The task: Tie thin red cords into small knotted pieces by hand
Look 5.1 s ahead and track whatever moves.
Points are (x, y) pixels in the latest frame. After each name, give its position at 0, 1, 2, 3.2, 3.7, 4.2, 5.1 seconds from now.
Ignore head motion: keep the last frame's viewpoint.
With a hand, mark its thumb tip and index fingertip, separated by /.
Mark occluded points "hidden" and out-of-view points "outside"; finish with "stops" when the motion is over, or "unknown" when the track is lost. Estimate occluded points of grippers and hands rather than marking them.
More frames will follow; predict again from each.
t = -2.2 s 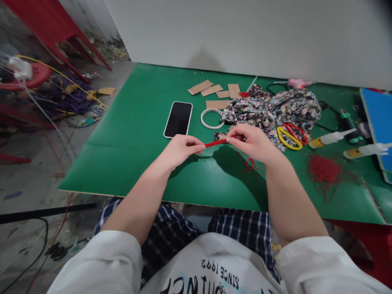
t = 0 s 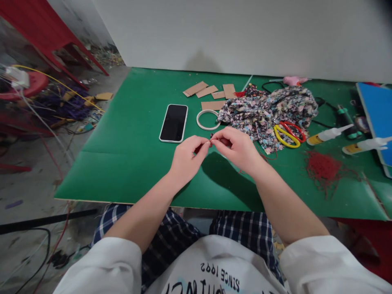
right hand: (214, 142)/(212, 145) (222, 138)/(221, 141) (222, 138)/(221, 141) (214, 144)/(213, 149) (222, 138)/(220, 142) (215, 145)/(212, 148) (214, 145)/(212, 149)

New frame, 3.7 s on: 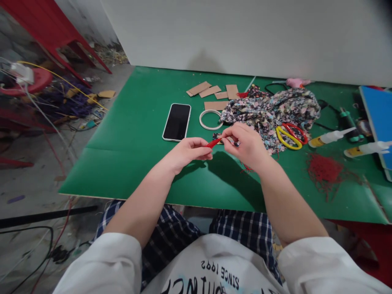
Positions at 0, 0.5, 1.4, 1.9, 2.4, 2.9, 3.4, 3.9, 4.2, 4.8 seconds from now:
thin red cord bundle: (214, 144) (212, 148) (212, 149) (206, 148) (207, 148) (208, 148) (208, 151) (213, 142) stops
left hand: (215, 149)/(211, 150) (217, 146)/(216, 147) (216, 147)/(213, 149) (210, 147)/(207, 149) (209, 148)/(206, 149) (212, 150)/(209, 154) (214, 148)/(212, 152) (213, 146)/(212, 147) (202, 149)/(201, 152) (216, 135)/(221, 140)
right hand: (225, 138)/(223, 142) (218, 145)/(215, 148) (217, 144)/(215, 148) (227, 134)/(224, 136) (225, 132)/(220, 131) (209, 149)/(205, 145) (214, 146)/(212, 147) (220, 138)/(219, 142) (225, 135)/(224, 138) (213, 145)/(212, 145)

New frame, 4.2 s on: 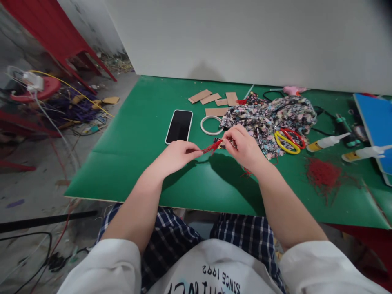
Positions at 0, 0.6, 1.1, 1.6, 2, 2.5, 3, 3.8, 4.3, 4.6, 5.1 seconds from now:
left hand: (204, 153)/(203, 156) (216, 140)/(221, 145) (211, 145)/(213, 156) (217, 149)/(218, 155) (213, 148)/(216, 147) (218, 147)/(219, 143) (215, 144)/(214, 145) (215, 147)/(213, 148) (218, 152)/(216, 153) (217, 152)/(215, 154) (216, 150)/(214, 151)
right hand: (225, 140)/(224, 143) (214, 150)/(213, 149) (215, 148)/(214, 149) (218, 145)/(217, 147) (218, 144)/(217, 146) (219, 144)/(217, 146) (221, 140)/(221, 142) (217, 147)/(214, 148) (220, 145)/(219, 149) (219, 146)/(220, 151) (219, 148)/(219, 153)

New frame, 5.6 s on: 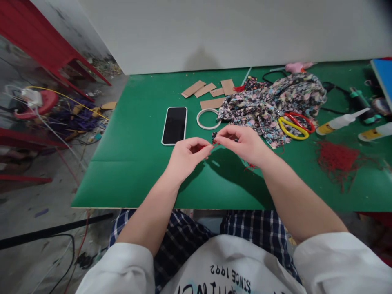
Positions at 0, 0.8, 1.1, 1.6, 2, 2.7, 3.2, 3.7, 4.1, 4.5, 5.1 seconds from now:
thin red cord bundle: (213, 145) (212, 145) (214, 149) (212, 147) (208, 143) (207, 142) (204, 140) (206, 143) (209, 140) stops
left hand: (214, 147)/(211, 148) (212, 146)/(209, 148) (216, 152)/(213, 154) (209, 147)/(206, 150) (206, 141)/(203, 146) (205, 141)/(202, 144) (202, 137)/(201, 140) (206, 140)/(205, 143) (208, 140)/(205, 143) (212, 142)/(207, 143) (211, 141)/(207, 143)
right hand: (217, 138)/(217, 142) (219, 144)/(219, 145) (219, 143)/(216, 144) (215, 149)/(219, 144) (213, 147)/(213, 147) (212, 142)/(209, 142) (210, 143)/(206, 140) (207, 145)/(208, 146) (213, 139)/(217, 143) (211, 135)/(213, 137) (212, 137)/(211, 137)

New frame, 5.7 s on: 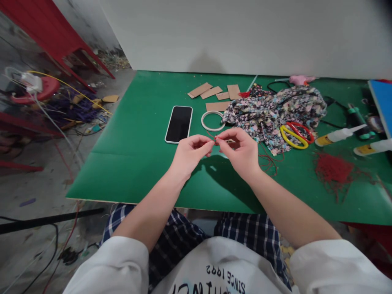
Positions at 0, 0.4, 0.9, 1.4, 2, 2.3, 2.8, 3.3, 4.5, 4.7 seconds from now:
left hand: (217, 143)/(213, 144) (217, 143)/(214, 145) (218, 144)/(214, 145) (215, 141)/(212, 144) (211, 138)/(209, 141) (211, 139)/(209, 142) (212, 139)/(210, 142) (213, 140)/(210, 143) (218, 145)/(214, 147) (216, 143)/(212, 145)
right hand: (219, 140)/(219, 140) (217, 141)/(219, 140) (217, 141)/(220, 139) (218, 142)/(222, 133) (217, 145)/(221, 129) (216, 145)/(219, 130) (215, 144)/(213, 132) (218, 139)/(216, 132) stops

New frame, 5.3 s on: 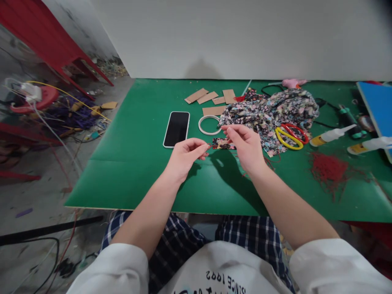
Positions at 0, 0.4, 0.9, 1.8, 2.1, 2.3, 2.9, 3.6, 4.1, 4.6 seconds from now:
thin red cord bundle: (213, 145) (212, 150) (209, 150) (213, 154) (214, 154) (213, 153) (210, 152) (208, 150) stops
left hand: (211, 146)/(207, 148) (213, 151)/(209, 153) (206, 148)/(205, 150) (211, 152)/(210, 154) (211, 152)/(209, 155) (212, 153)/(209, 156) (209, 153)/(208, 155) (208, 150)/(207, 152) stops
right hand: (227, 130)/(221, 129) (212, 148)/(213, 152) (213, 154)/(215, 157) (213, 154)/(211, 158) (214, 157)/(214, 160) (215, 155)/(214, 155) (213, 150)/(215, 150) (214, 150)/(210, 148) stops

